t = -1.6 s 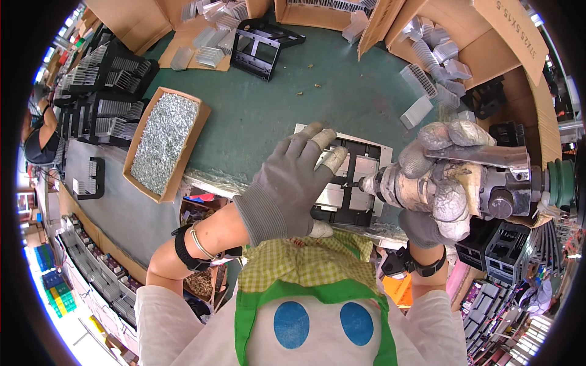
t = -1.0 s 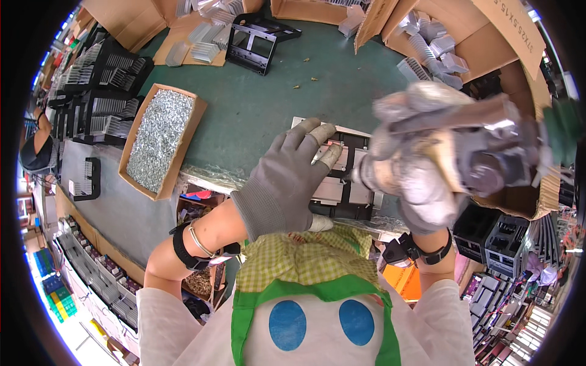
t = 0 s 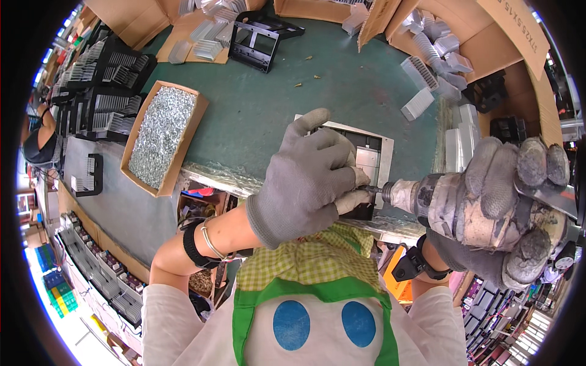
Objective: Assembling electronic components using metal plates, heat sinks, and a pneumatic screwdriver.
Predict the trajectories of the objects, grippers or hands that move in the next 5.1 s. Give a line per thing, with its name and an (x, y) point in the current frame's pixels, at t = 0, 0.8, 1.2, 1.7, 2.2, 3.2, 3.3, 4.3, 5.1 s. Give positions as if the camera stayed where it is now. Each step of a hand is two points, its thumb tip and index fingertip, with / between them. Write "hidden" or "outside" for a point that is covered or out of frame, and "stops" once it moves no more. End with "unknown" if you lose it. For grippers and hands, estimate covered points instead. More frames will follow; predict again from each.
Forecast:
tape-wrapped pneumatic screwdriver: (485, 209) (433, 112) (427, 109) (435, 148) (440, 122) (447, 115) (453, 119) (468, 189) (446, 158)
black plastic frame fitted with heat sinks: (353, 174) (339, 174) (340, 173) (340, 178) (342, 173) stops
left hand: (357, 198)/(360, 181) (328, 162)/(315, 115) (328, 161)/(318, 116) (335, 162)/(334, 147) (336, 171)/(322, 108) (334, 160)/(331, 112) (336, 159)/(335, 115) (336, 214)/(355, 137) (326, 215)/(335, 133)
right hand: (526, 267)/(533, 161) (465, 146)/(448, 68) (467, 140)/(442, 73) (505, 202)/(500, 55) (488, 155)/(464, 46) (494, 139)/(457, 47) (501, 147)/(468, 47) (509, 222)/(512, 109) (414, 152)/(382, 139)

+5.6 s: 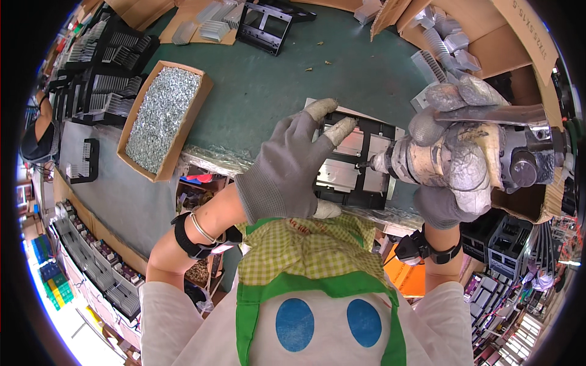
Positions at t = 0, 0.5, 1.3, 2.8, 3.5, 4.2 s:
tape-wrapped pneumatic screwdriver: (458, 157) (461, 159) (480, 160) (477, 212) (469, 217) (480, 201)
left hand: (335, 204)/(348, 119) (339, 205)/(349, 120) (333, 202)/(346, 121) (335, 208)/(356, 117) (332, 197)/(354, 119) (345, 202)/(362, 130)
right hand: (392, 164)/(382, 137) (396, 156)/(372, 140) (493, 142)/(460, 82) (478, 250)/(503, 146) (501, 261)/(498, 166) (495, 229)/(499, 126)

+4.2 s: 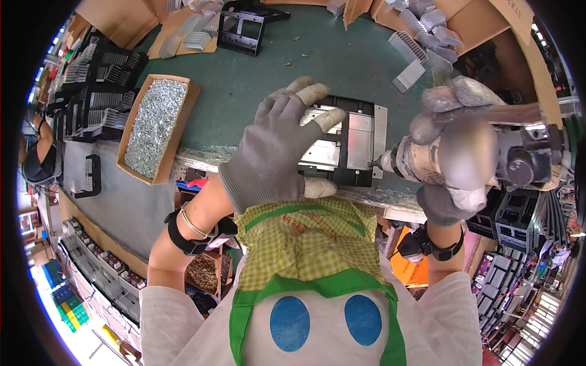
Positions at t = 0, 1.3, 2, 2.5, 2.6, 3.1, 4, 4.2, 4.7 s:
tape-wrapped pneumatic screwdriver: (467, 157) (411, 139) (373, 135) (313, 135) (304, 136) (436, 56) (372, 12) stops
black plastic frame fitted with heat sinks: (335, 141) (332, 137) (333, 139) (331, 137) (328, 138) (334, 139) (304, 127) (304, 122) (317, 141)
left hand: (333, 184)/(338, 110) (321, 208)/(324, 137) (313, 194)/(308, 135) (316, 192)/(308, 134) (316, 191)/(307, 134) (318, 198)/(306, 111) (269, 173)/(263, 108) (267, 166)/(263, 101) (293, 200)/(280, 139)
right hand: (490, 184)/(472, 77) (508, 209)/(500, 75) (447, 157)/(423, 51) (434, 157)/(387, 42) (431, 148)/(380, 39) (420, 49)/(425, 42) (393, 118)/(399, 92) (376, 120)/(376, 100) (377, 120)/(367, 112)

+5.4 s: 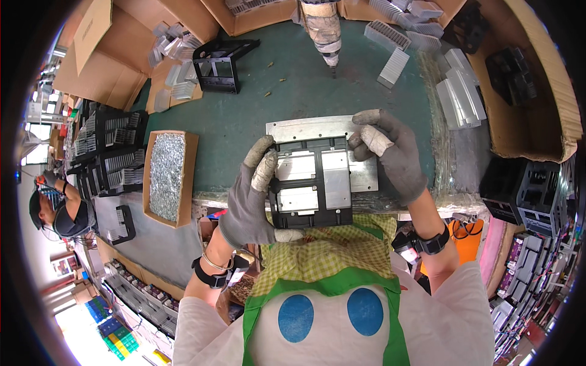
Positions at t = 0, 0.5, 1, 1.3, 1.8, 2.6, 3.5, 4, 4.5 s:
black plastic frame fitted with heat sinks: (311, 181) (309, 182) (307, 164) (304, 160) (304, 160) (304, 160) (273, 205) (289, 210) (287, 218)
left hand: (302, 235)/(276, 151) (304, 235)/(276, 148) (302, 216)/(267, 130) (289, 227)/(249, 132) (264, 187)/(243, 138) (342, 214)/(351, 188) (231, 180)/(234, 132) (257, 212)/(252, 170) (259, 220)/(251, 178)
right hand: (363, 130)/(353, 121) (365, 129)/(356, 121) (365, 129)/(356, 121) (364, 129)/(355, 121) (370, 129)/(359, 121) (371, 131)/(363, 121) (467, 110)/(485, 99) (450, 120)/(461, 101) (468, 101)/(470, 91)

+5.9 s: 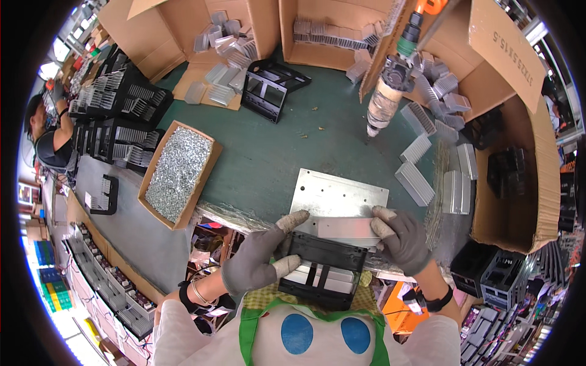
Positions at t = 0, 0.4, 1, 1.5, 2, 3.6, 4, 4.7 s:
tape-wrapped pneumatic screwdriver: (389, 91) (389, 91) (389, 91) (389, 96) (456, 144) (491, 230) (480, 234) (472, 255)
black plastic frame fitted with heat sinks: (322, 270) (327, 249) (328, 252) (328, 252) (328, 252) (328, 252) (328, 252) (337, 249)
long aluminium heat sink: (346, 229) (337, 221) (343, 211) (348, 213) (348, 213) (348, 213) (348, 213) hidden
small brass screw: (304, 135) (304, 135) (304, 135) (324, 146) (367, 169) hidden (390, 229) (387, 242)
left hand: (296, 260)/(298, 214) (310, 241)/(313, 196) (309, 241)/(305, 194) (305, 143)/(304, 134) (341, 201)/(348, 185) (297, 204)/(236, 9) (208, 198)/(188, 97) (353, 250)/(353, 218)
right hand: (378, 235)/(372, 221) (372, 261)/(368, 227) (372, 246)/(357, 228) (382, 105)/(393, 88) (477, 169)/(467, 89) (495, 260)/(509, 212) (477, 269)/(504, 208) (478, 287)/(501, 219)

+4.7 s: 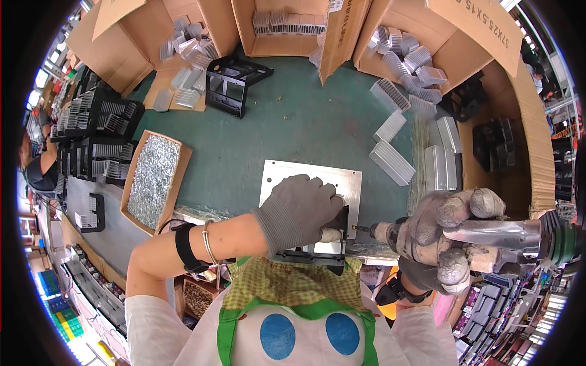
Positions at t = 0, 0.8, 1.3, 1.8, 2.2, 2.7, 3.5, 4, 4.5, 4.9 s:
tape-wrapped pneumatic screwdriver: (449, 240) (442, 249) (430, 228) (465, 241) (448, 149) (428, 170) (407, 175) (466, 260) (398, 220) (364, 202)
small brass screw: (286, 118) (286, 118) (286, 118) (286, 118) hidden hidden hidden (329, 222) (315, 205) hidden
left hand: (333, 239)/(329, 205) (324, 232)/(325, 212) (338, 238)/(332, 211) (340, 215)/(337, 188) (275, 116)/(278, 106) (303, 199)/(297, 168) (286, 222)/(282, 202) (288, 229)/(291, 213) (298, 229)/(297, 198) (308, 228)/(303, 203)
right hand: (467, 273)/(487, 191) (411, 287)/(464, 194) (372, 221)/(378, 174) (462, 233)/(474, 153) (406, 140)/(430, 96) (376, 188)/(418, 125) (346, 212)/(400, 126) (463, 271)/(473, 191) (405, 227)/(423, 135) (375, 209)/(377, 128)

